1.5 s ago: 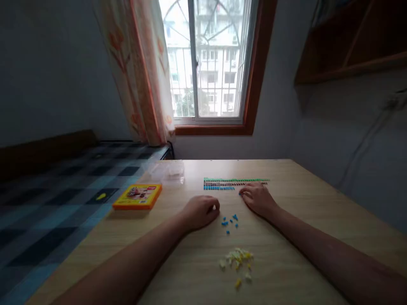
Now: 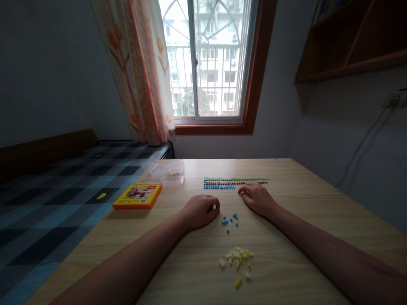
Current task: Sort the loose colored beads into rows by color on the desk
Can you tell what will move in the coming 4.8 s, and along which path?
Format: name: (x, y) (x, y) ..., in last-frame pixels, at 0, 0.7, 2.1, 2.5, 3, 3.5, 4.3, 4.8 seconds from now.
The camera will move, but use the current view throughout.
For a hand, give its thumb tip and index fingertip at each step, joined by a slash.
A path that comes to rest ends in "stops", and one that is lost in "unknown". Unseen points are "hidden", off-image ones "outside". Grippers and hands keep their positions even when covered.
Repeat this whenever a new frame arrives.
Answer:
left hand: (216, 212)/(218, 212) (216, 211)/(218, 212) (217, 211)/(218, 211) (221, 217)/(219, 212) (211, 204)/(217, 206) (214, 210)/(217, 211) (214, 208)/(217, 209) (216, 208)/(219, 207)
right hand: (243, 194)/(239, 194) (243, 193)/(238, 193) (239, 194)/(234, 190) (236, 211)/(235, 209) (237, 204)/(236, 205) stops

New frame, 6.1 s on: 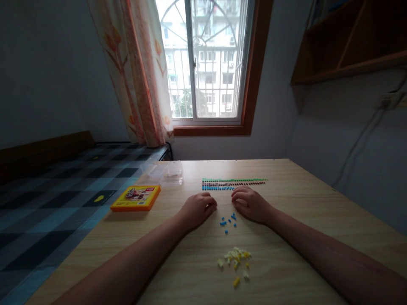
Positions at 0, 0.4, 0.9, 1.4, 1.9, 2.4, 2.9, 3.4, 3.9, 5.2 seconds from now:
left hand: (215, 206)/(216, 208) (216, 206)/(216, 209) (213, 207)/(215, 208) (214, 208)/(215, 209) (214, 208)/(216, 209) (214, 208)/(216, 209) (212, 207)/(216, 209) (206, 204)/(213, 203) (210, 205)/(214, 206) (209, 206)/(217, 208)
right hand: (236, 203)/(234, 205) (237, 203)/(234, 205) (236, 203)/(234, 206) (236, 204)/(234, 207) (235, 204)/(234, 208) (236, 204)/(233, 208) (236, 204)/(233, 208) (235, 204)/(233, 207) (235, 204)/(233, 207) (232, 208)/(222, 205)

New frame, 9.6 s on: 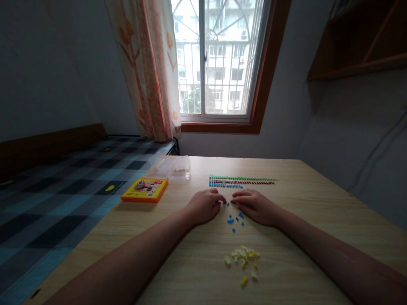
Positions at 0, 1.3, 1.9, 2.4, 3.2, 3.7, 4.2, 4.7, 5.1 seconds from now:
small blue bead: (228, 204) (228, 204) (228, 204) (228, 204) (228, 204) (228, 204) (228, 204) (228, 203) (238, 196)
right hand: (239, 206)/(230, 203) (239, 206)/(231, 203) (239, 206)/(231, 203) (239, 206)/(231, 203) (239, 206)/(231, 204) (239, 205)/(231, 203) (239, 206)/(231, 204) (239, 206)/(226, 204) (243, 198)/(241, 200)

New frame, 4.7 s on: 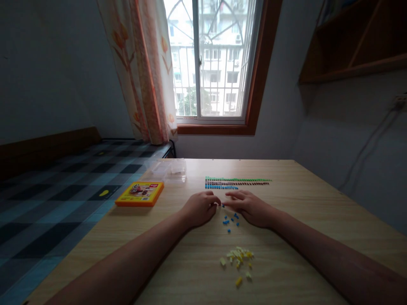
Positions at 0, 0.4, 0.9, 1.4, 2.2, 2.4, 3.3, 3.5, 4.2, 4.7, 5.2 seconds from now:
small blue bead: (224, 205) (234, 198) (244, 191) (241, 189) stops
left hand: (215, 205)/(221, 206) (214, 205)/(220, 206) (214, 206)/(220, 207) (214, 206)/(220, 207) (214, 205)/(220, 207) (215, 207)/(220, 208) (223, 215)/(226, 216) stops
right hand: (234, 208)/(222, 206) (239, 199)/(236, 201) (246, 189)/(244, 190) (245, 190)/(239, 188) (245, 189)/(239, 186) (244, 192)/(236, 189) (235, 210)/(236, 213) (235, 205)/(236, 209) (237, 207)/(236, 210) stops

